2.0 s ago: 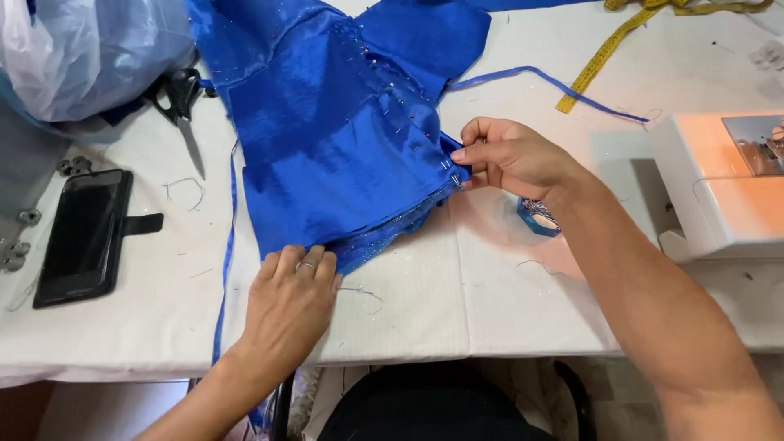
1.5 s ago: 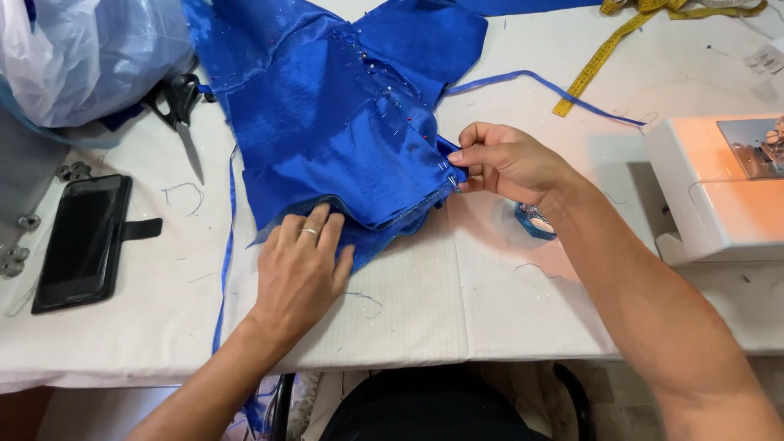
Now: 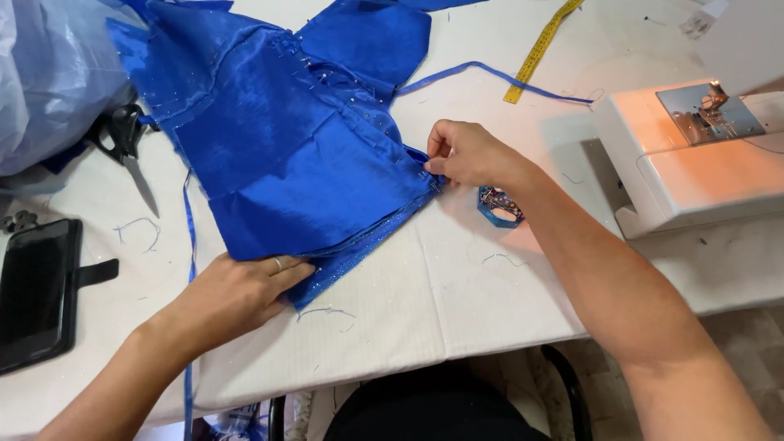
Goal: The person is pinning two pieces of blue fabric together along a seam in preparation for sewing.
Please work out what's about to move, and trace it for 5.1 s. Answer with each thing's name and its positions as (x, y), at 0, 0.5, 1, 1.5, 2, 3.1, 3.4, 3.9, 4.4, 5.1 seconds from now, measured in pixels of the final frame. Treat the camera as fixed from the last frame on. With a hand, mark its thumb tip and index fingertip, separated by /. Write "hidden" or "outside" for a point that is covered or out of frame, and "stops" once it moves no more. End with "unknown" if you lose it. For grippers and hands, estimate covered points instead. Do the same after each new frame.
blue satin garment: (294, 141) (294, 137) (268, 151) (265, 156) (270, 152) (268, 153) (270, 150) (272, 147) (273, 144) (267, 151)
left hand: (280, 294)/(310, 271) (287, 265)/(309, 258) (251, 288)/(291, 275) (326, 277)/(322, 277) (378, 257)/(376, 238) (372, 254)/(381, 253) (362, 260)/(373, 258) (346, 269)/(376, 247) (371, 232)/(377, 227) (363, 234)/(380, 225)
right hand: (429, 169)/(430, 159) (423, 182)/(429, 162) (413, 202)/(409, 193) (412, 203)/(409, 193) (410, 202)/(412, 187) (417, 196)/(407, 194) (414, 199)/(406, 212) (424, 221)/(402, 200) (420, 223)/(403, 212) (417, 222)/(407, 222)

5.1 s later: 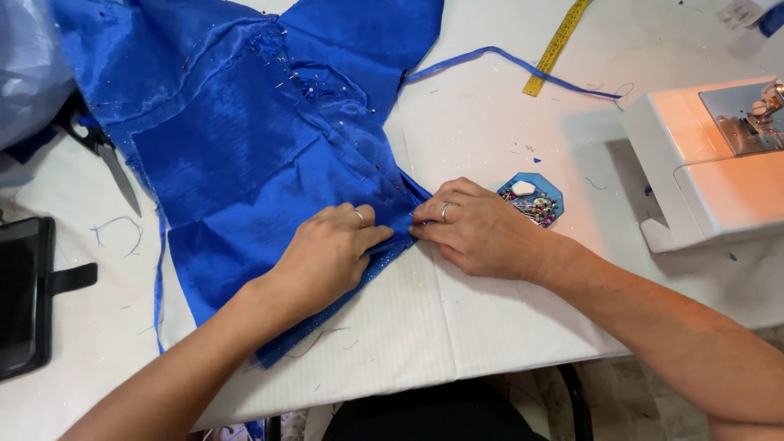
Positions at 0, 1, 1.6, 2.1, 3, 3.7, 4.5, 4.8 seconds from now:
left hand: (367, 246)/(385, 236) (375, 248)/(380, 249) (375, 260)/(373, 265) (375, 263)/(373, 270) (358, 261)/(387, 242) (363, 262)/(392, 251) (363, 260)/(394, 249) (351, 267)/(396, 239)

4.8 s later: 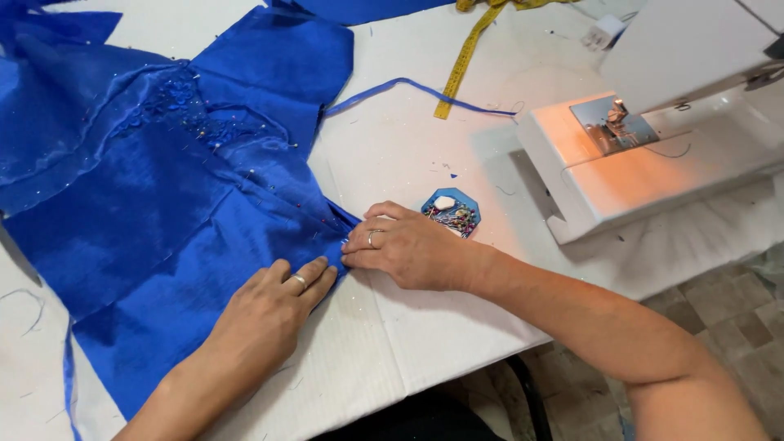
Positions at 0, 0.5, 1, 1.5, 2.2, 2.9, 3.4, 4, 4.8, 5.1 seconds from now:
blue satin garment: (172, 206) (167, 201) (165, 198) (168, 195) (171, 195) (170, 196) (169, 199) (156, 204) stops
sewing pin: hidden hidden hidden hidden hidden hidden (423, 221) (323, 248) (326, 258) (326, 255)
left hand: (290, 302)/(333, 267) (294, 303)/(334, 267) (298, 295)/(332, 272) (293, 303)/(333, 267) (293, 302)/(333, 268) (289, 303)/(334, 269) (290, 301)/(334, 268) (300, 296)/(330, 283) (298, 297)/(331, 280) (289, 296)/(328, 272)
right hand: (367, 258)/(344, 258) (367, 217)/(371, 201) (345, 239)/(358, 237) (341, 241)/(374, 225) (341, 242)/(372, 233) (446, 203)/(443, 209) (439, 221)/(439, 229) (332, 250)/(324, 241) (332, 256)/(329, 250) (332, 252)/(330, 247)

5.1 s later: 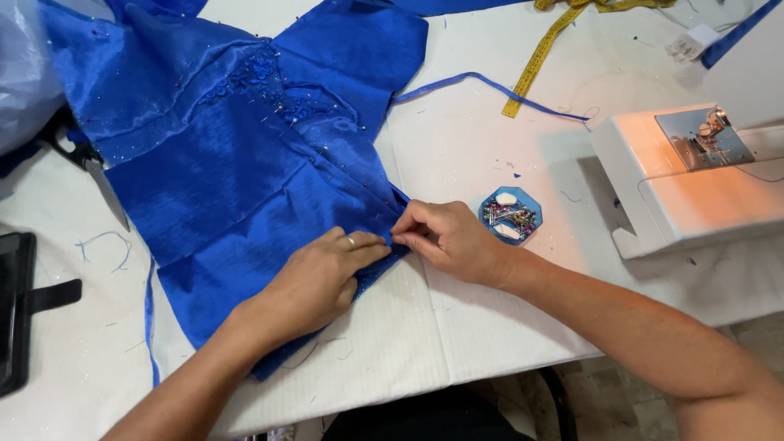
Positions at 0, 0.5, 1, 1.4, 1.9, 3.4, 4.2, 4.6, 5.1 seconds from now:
blue satin garment: (245, 167) (246, 165) (248, 165) (248, 164) (247, 163) (265, 172) (258, 169) stops
sewing pin: (391, 236) (389, 236) (390, 235) (391, 236) (392, 234) (397, 235) (404, 252) stops
left hand: (350, 270)/(389, 253) (343, 254)/(392, 240) (343, 249)/(388, 235) (365, 270)/(390, 247) (377, 252)/(391, 253) (396, 253)/(386, 258) stops
right hand: (397, 234)/(395, 229) (397, 232)/(395, 228) (395, 232)/(395, 226) (395, 232)/(395, 227) (396, 230)/(396, 225) (400, 231)/(394, 230) (409, 256)/(410, 250) (409, 269)/(410, 264) (404, 261)/(408, 256)

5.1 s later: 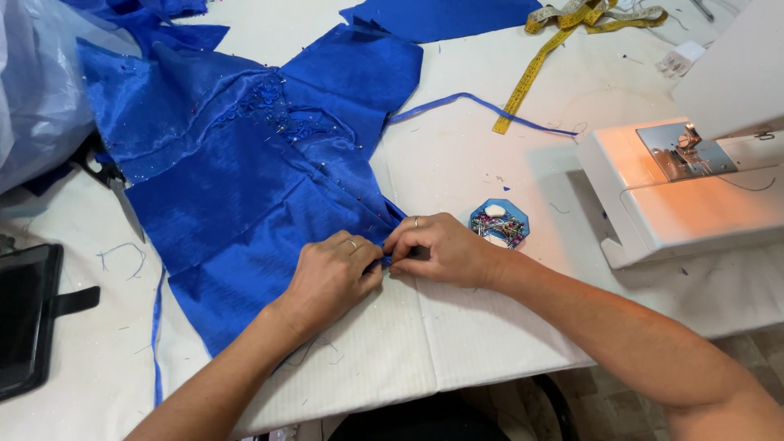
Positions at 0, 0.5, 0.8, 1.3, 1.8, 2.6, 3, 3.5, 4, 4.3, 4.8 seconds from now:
left hand: (382, 257)/(374, 262) (365, 294)/(377, 270) (347, 295)/(367, 277) (348, 267)/(378, 229) (301, 330)/(323, 272) (272, 376)/(273, 311) (255, 346)/(271, 311) (244, 339)/(261, 328) (254, 354)/(266, 334) (262, 330)/(262, 320) (265, 336)/(272, 329)
right hand: (392, 268)/(396, 264) (401, 263)/(386, 265) (390, 229)/(401, 217) (411, 194)/(409, 176) (382, 246)/(372, 251) (393, 268)/(371, 264) (394, 269)/(381, 267) stops

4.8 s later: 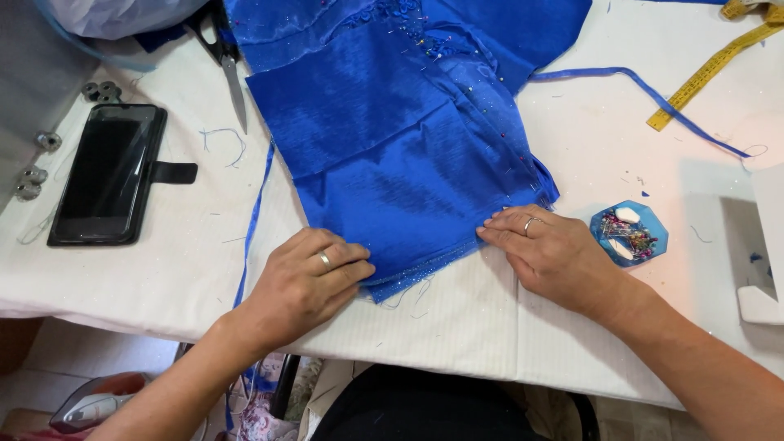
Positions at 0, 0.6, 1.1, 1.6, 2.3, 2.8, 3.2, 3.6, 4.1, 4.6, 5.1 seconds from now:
left hand: (366, 271)/(375, 267) (366, 279)/(373, 280) (356, 283)/(373, 280) (364, 287)/(369, 288) (361, 294)/(362, 295) (368, 284)/(369, 281) (369, 284)/(378, 265) (372, 277)/(379, 276) (381, 285)/(388, 277) (381, 294)/(390, 293) (371, 276)/(393, 265)
right hand: (505, 242)/(486, 237) (504, 242)/(483, 235) (504, 240)/(484, 235) (505, 242)/(484, 237) (505, 240)/(485, 237) (525, 234)/(487, 212) (528, 236)/(487, 212) (499, 240)/(481, 222) (496, 239)/(478, 221) (496, 239)/(482, 222) (483, 239)/(472, 229)

